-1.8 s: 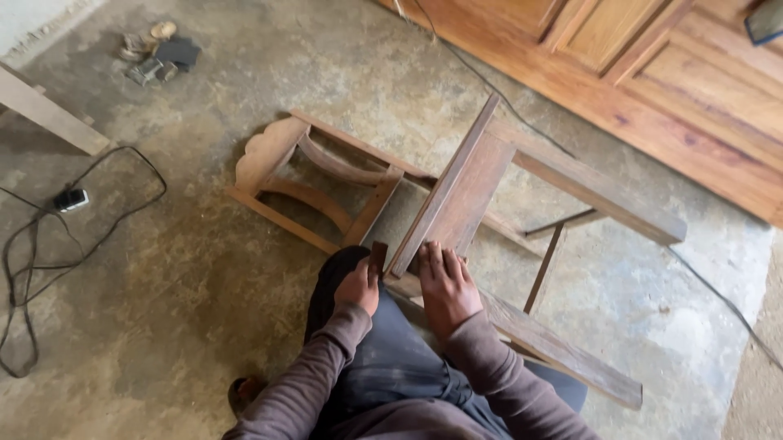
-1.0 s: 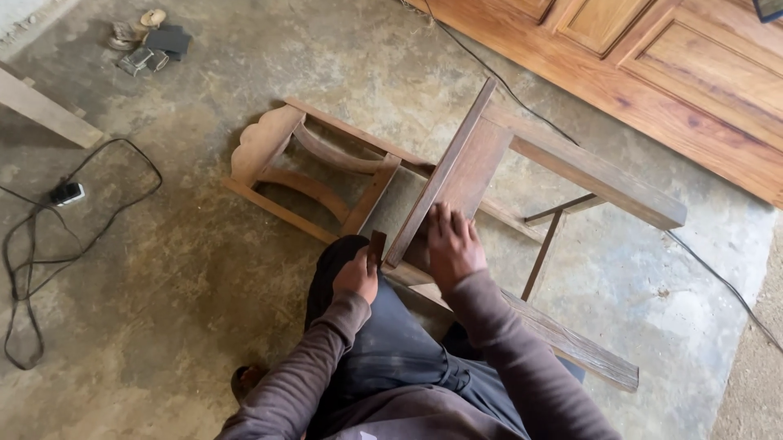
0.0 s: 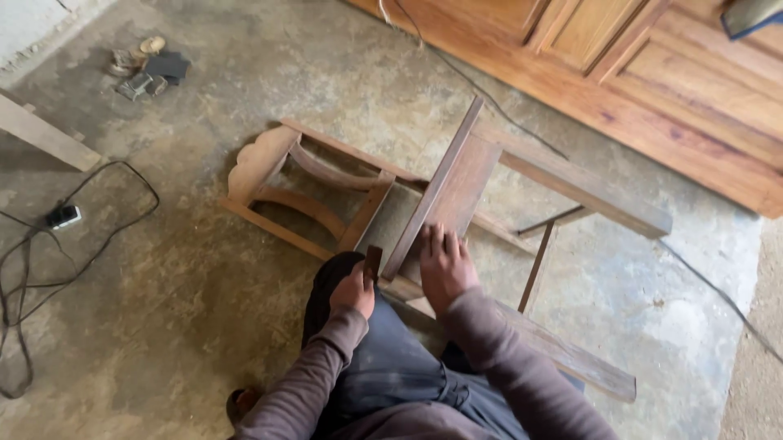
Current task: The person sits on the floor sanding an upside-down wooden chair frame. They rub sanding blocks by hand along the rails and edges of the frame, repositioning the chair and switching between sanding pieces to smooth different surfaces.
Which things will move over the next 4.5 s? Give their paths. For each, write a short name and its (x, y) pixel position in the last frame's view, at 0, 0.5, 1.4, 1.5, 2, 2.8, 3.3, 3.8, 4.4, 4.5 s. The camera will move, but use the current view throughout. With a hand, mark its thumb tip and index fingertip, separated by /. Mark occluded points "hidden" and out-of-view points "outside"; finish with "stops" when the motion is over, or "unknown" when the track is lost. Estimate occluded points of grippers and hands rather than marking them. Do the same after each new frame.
wooden chair frame: (453, 198) (453, 194) (441, 182) (443, 184) (437, 186) (446, 194) stops
folded sandpaper piece: (442, 236) (446, 220) (442, 204) (442, 204) (449, 194) (444, 231) (448, 223) (445, 218) (448, 222) (448, 243)
right hand: (430, 258)/(431, 228) (437, 239)/(435, 210) (444, 222)/(441, 195) (445, 220)/(443, 190) (448, 211)/(446, 185) (432, 248)/(430, 218) (445, 237)/(439, 208) (436, 235)/(434, 207) (445, 241)/(437, 209) (448, 265)/(435, 229)

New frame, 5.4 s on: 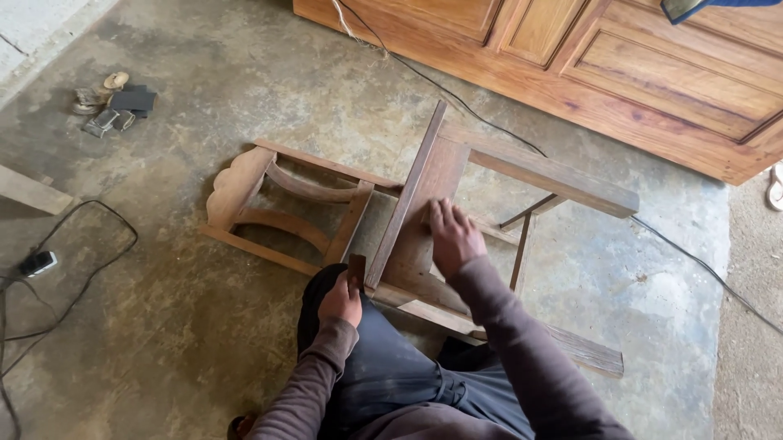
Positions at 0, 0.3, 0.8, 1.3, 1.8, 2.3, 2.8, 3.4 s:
folded sandpaper piece: (438, 214) (446, 205) (438, 193) (423, 232) (429, 220) (437, 200) (438, 194) (441, 177)
right hand: (447, 231)/(436, 198) (448, 222)/(442, 190) (446, 206)/(442, 177) (412, 251)/(414, 221) (420, 235)/(419, 209) (427, 216)/(427, 186) (427, 203)/(429, 180) (430, 187)/(432, 163)

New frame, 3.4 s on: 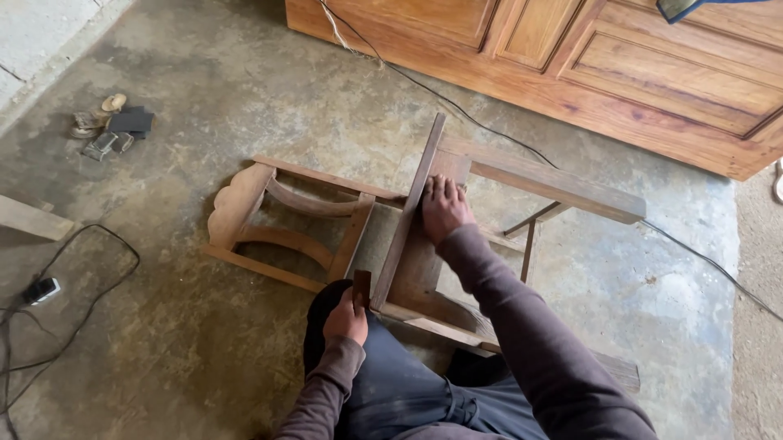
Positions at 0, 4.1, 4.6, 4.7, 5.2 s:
wooden chair frame: (415, 215) (442, 200) stops
folded sandpaper piece: (443, 189) (432, 235) (428, 253) (431, 226) (430, 237)
right hand: (432, 200)/(434, 175) (417, 259)/(421, 226) (412, 268)/(417, 237) (418, 245)/(421, 215) (442, 266)/(436, 234)

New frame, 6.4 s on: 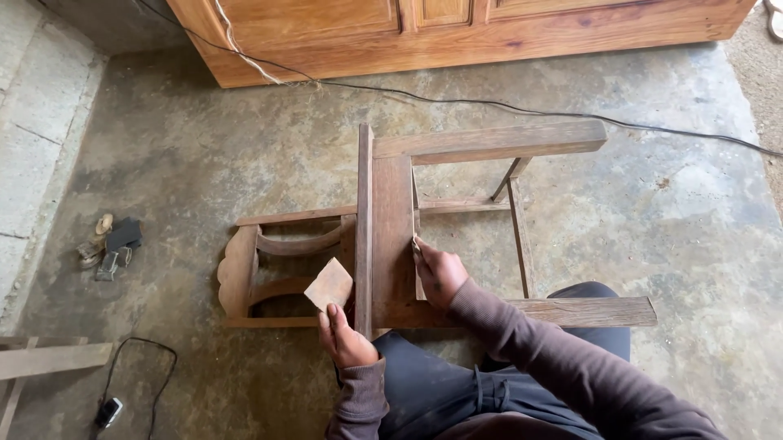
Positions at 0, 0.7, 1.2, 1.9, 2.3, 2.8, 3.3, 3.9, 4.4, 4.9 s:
folded sandpaper piece: (416, 246) (417, 215) (421, 192) (420, 176) (421, 168) (421, 172) (418, 181) (419, 175) (427, 186) (419, 180)
right hand: (418, 254)/(414, 234) (416, 221)/(413, 204) (420, 203)/(418, 189) (426, 191)/(416, 169) (428, 183)/(425, 159) (429, 186)/(418, 161) (427, 193)/(414, 166) (422, 190)/(417, 174) (434, 180)/(430, 169) (410, 183)/(410, 183)

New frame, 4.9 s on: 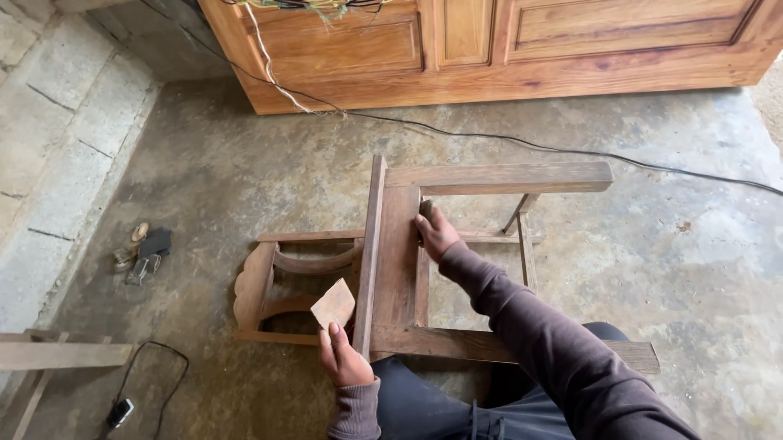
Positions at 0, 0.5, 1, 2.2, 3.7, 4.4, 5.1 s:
right hand: (416, 216)/(417, 215) (415, 240)/(424, 208) (423, 242)/(422, 203) (427, 216)/(420, 194) (429, 221)/(421, 202) (427, 224)/(420, 205) (429, 228)/(421, 212)

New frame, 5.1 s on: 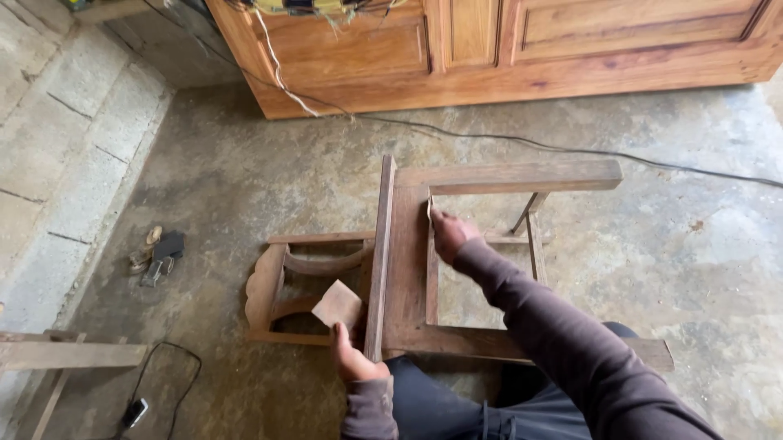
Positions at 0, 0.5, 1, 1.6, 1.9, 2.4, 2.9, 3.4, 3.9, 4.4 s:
folded sandpaper piece: (431, 209) (430, 205) (427, 272) (431, 238) (425, 269) (427, 217) (429, 211) (426, 248) (429, 198) (432, 197)
left hand: (337, 321)/(336, 310) (341, 324)/(347, 309) (358, 324)/(348, 306) (346, 322)/(349, 305) (339, 319)/(351, 304) (340, 312)/(350, 299) (374, 331)/(349, 312) (375, 335)/(348, 314) (365, 326)/(350, 308) (374, 333)/(348, 315)
right hand: (439, 223)/(431, 207) (440, 223)/(434, 214) (445, 288)/(434, 261) (441, 251)/(438, 243) (432, 286)/(433, 281) (425, 230)/(430, 240) (428, 225)/(433, 231) (425, 256)/(429, 259) (422, 204)/(432, 213) (426, 201)/(430, 193)

